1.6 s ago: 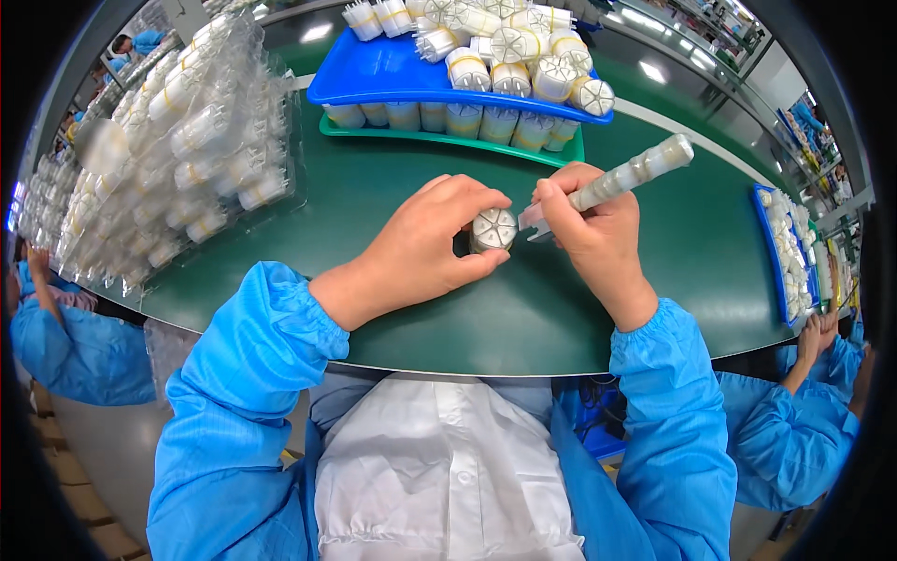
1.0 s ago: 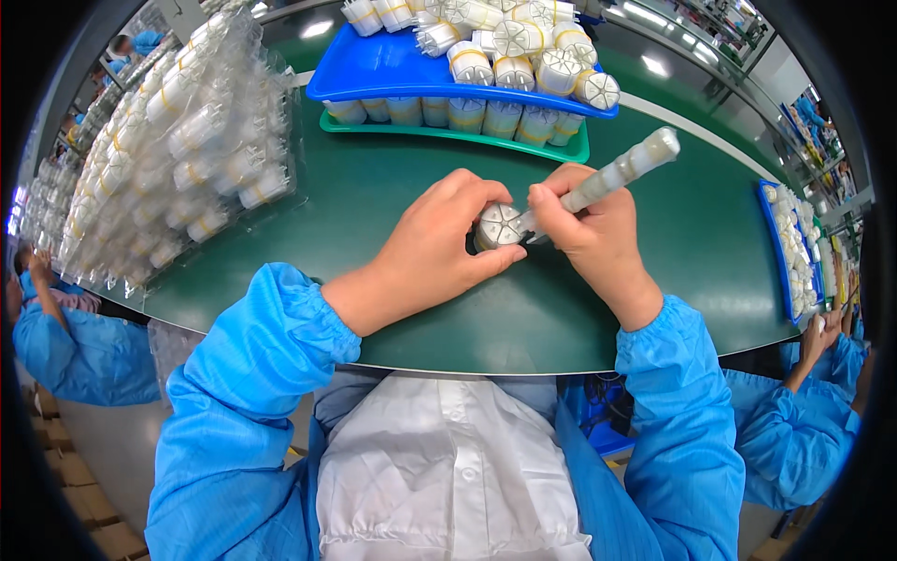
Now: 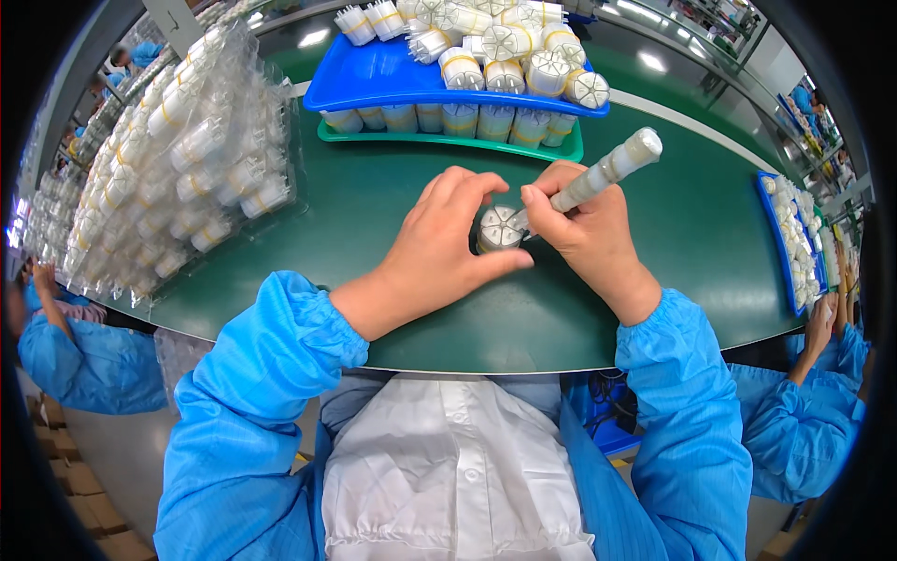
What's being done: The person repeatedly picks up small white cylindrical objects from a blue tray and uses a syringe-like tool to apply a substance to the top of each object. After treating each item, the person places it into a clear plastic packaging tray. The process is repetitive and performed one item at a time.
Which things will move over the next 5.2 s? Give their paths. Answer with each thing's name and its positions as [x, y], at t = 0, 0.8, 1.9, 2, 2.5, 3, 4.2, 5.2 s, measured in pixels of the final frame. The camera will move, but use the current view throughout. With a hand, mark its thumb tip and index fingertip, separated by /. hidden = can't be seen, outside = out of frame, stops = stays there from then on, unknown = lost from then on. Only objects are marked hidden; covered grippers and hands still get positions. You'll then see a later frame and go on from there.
syringe-like tool with wrapped handle: [591, 181] [609, 180] [572, 203] [569, 200] [565, 184] [567, 184] [547, 162] [344, 151]
left hand: [499, 250]/[504, 182] [499, 258]/[505, 188] [180, 140]/[183, 108] [184, 137]/[186, 108] [211, 139]/[173, 99] [81, 303]/[70, 289] [80, 328]/[89, 299] [84, 290]/[116, 267]
right hand: [525, 193]/[535, 204] [536, 188]/[541, 200] [528, 208]/[542, 215] [530, 208]/[544, 215] [532, 197]/[546, 204] [542, 187]/[549, 191] [563, 170]/[559, 149] [326, 182]/[318, 152]

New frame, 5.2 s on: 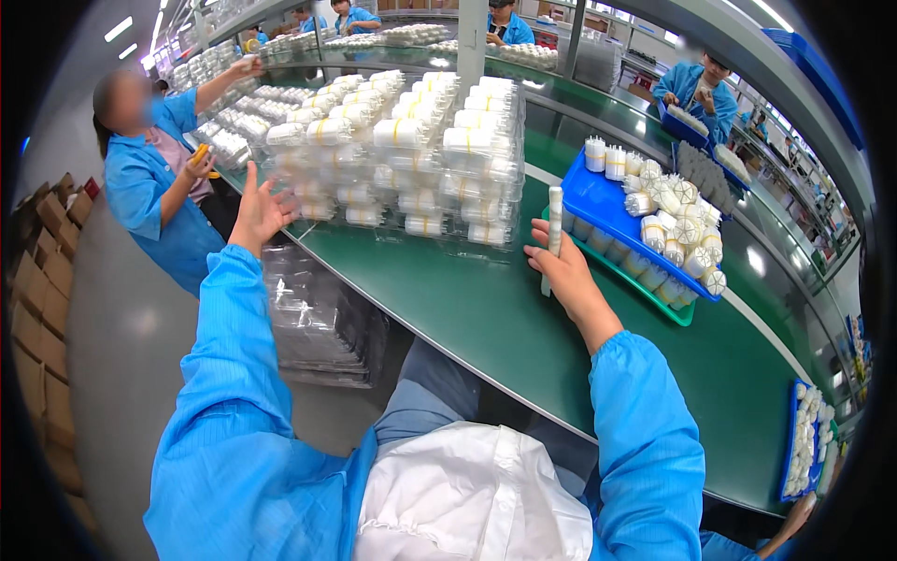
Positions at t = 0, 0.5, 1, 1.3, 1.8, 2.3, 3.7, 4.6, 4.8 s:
syringe-like tool with wrapped handle: [554, 238] [533, 237] [542, 234] [537, 235] [512, 229] [493, 195] stops
stack of filled clear plastic trays: [399, 157] [391, 156] [395, 158] [390, 160] [372, 163] [354, 157] [335, 146] [311, 133] [309, 129]
left hand: [247, 162]/[286, 173] [272, 166]/[292, 183] [268, 159]/[296, 181] [262, 164]/[295, 184] [248, 191]/[276, 193] [230, 213]/[256, 216] [401, 183]/[401, 166] [346, 196]/[354, 178] [332, 199]/[341, 181]
right hand: [534, 251]/[532, 226] [519, 250]/[518, 230] [523, 245]/[520, 230] [518, 247]/[516, 224] [494, 237]/[498, 219] [476, 202]/[480, 191] [473, 209]/[466, 201] stops

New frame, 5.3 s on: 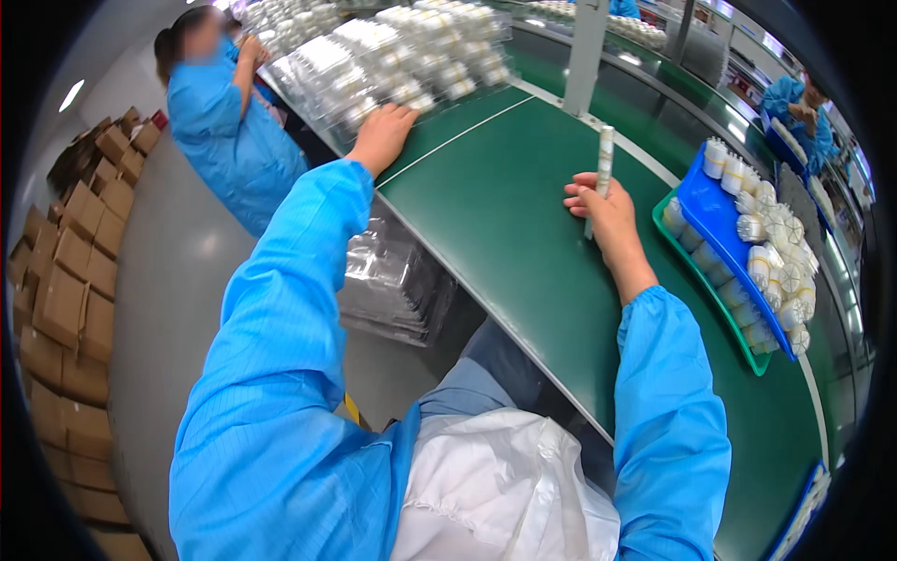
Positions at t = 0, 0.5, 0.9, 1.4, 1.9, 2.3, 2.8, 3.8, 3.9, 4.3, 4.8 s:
syringe-like tool with wrapped handle: [601, 180] [628, 230] [675, 309] [672, 307] [674, 305] [669, 302] [658, 305] [660, 339] [658, 352] [726, 375] [729, 372]
single clear plastic packaging tray: [385, 259] [385, 259] [349, 253] [352, 250] [337, 250] [347, 253] [348, 284] [552, 176] [556, 173] [574, 187] [574, 187]
white cylindrical bundle with yellow band: [789, 278] [789, 278] [789, 278] [789, 278] [789, 278] [789, 278] [789, 278] [789, 278] [789, 278] [789, 278] [768, 285]
left hand: [404, 127]/[417, 111] [368, 261]/[374, 247] [372, 274]/[377, 271] [351, 247]/[361, 238] [377, 266]/[386, 252] [336, 280]/[350, 262] [271, 332]/[269, 318] [527, 239]/[553, 222] [530, 235]/[555, 215] [749, 271]/[771, 247] [764, 301]/[786, 281]
right hand: [583, 186]/[577, 178] [602, 229]/[596, 227] [638, 304]/[631, 299] [639, 303]/[632, 298] [639, 301]/[632, 296] [633, 305]/[628, 301] [630, 313]/[623, 310] [640, 348]/[636, 346] [638, 357]/[642, 352] [700, 372]/[705, 374] [703, 368]/[706, 372]

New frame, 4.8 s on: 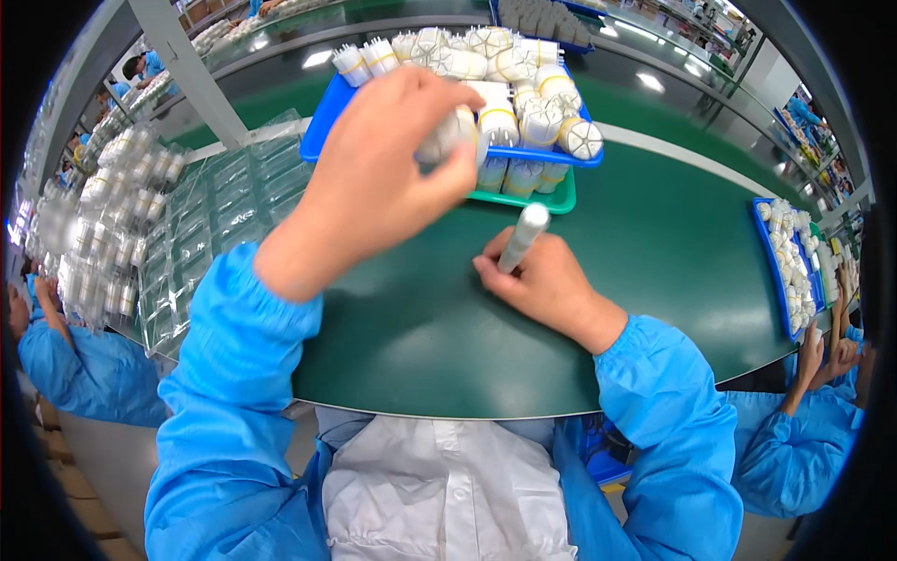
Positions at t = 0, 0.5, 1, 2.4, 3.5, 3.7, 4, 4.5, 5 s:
syringe-like tool with wrapped handle: [520, 241] [579, 204] [556, 207] [572, 200] [592, 207] [565, 229] [567, 252] [617, 72] [542, 43]
white cylindrical bundle with yellow band: [446, 136] [470, 270] [471, 271] [477, 268] [435, 244] [297, 201] [308, 221] [293, 234] [293, 234]
left hand: [460, 155]/[470, 107] [478, 298]/[474, 223] [482, 295]/[477, 226] [480, 291]/[477, 224] [438, 265]/[421, 206] [302, 225]/[293, 188] [303, 228]/[308, 192] [470, 297]/[480, 261] [472, 306]/[486, 272]
right hand: [479, 266]/[494, 263] [502, 217]/[509, 230] [485, 230]/[499, 241] [503, 215]/[512, 232] [523, 212]/[530, 232] [502, 237]/[513, 245] [506, 247]/[521, 250] [619, 84]/[616, 75] [556, 51]/[552, 45]

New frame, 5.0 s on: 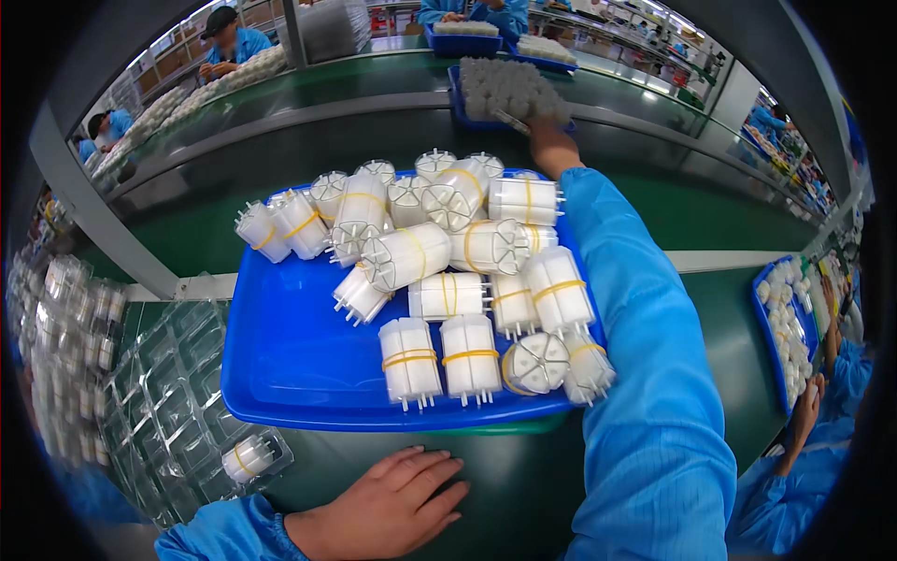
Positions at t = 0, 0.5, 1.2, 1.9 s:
syringe-like tool with wrapped handle: [516, 125] [564, 164] [697, 382] [549, 431]
blue tray of upright white bundles: [510, 97] [547, 129] [666, 309] [680, 454]
white cylindrical bundle with yellow band: [409, 360] [409, 360] [409, 360] [420, 491]
left hand: [453, 517]/[465, 488] [448, 513]/[459, 485] [450, 461]/[439, 451] [421, 499]/[429, 472]
right hand: [532, 134]/[527, 125] [596, 177]/[589, 171] [703, 389]/[703, 372] [481, 477]/[507, 451]

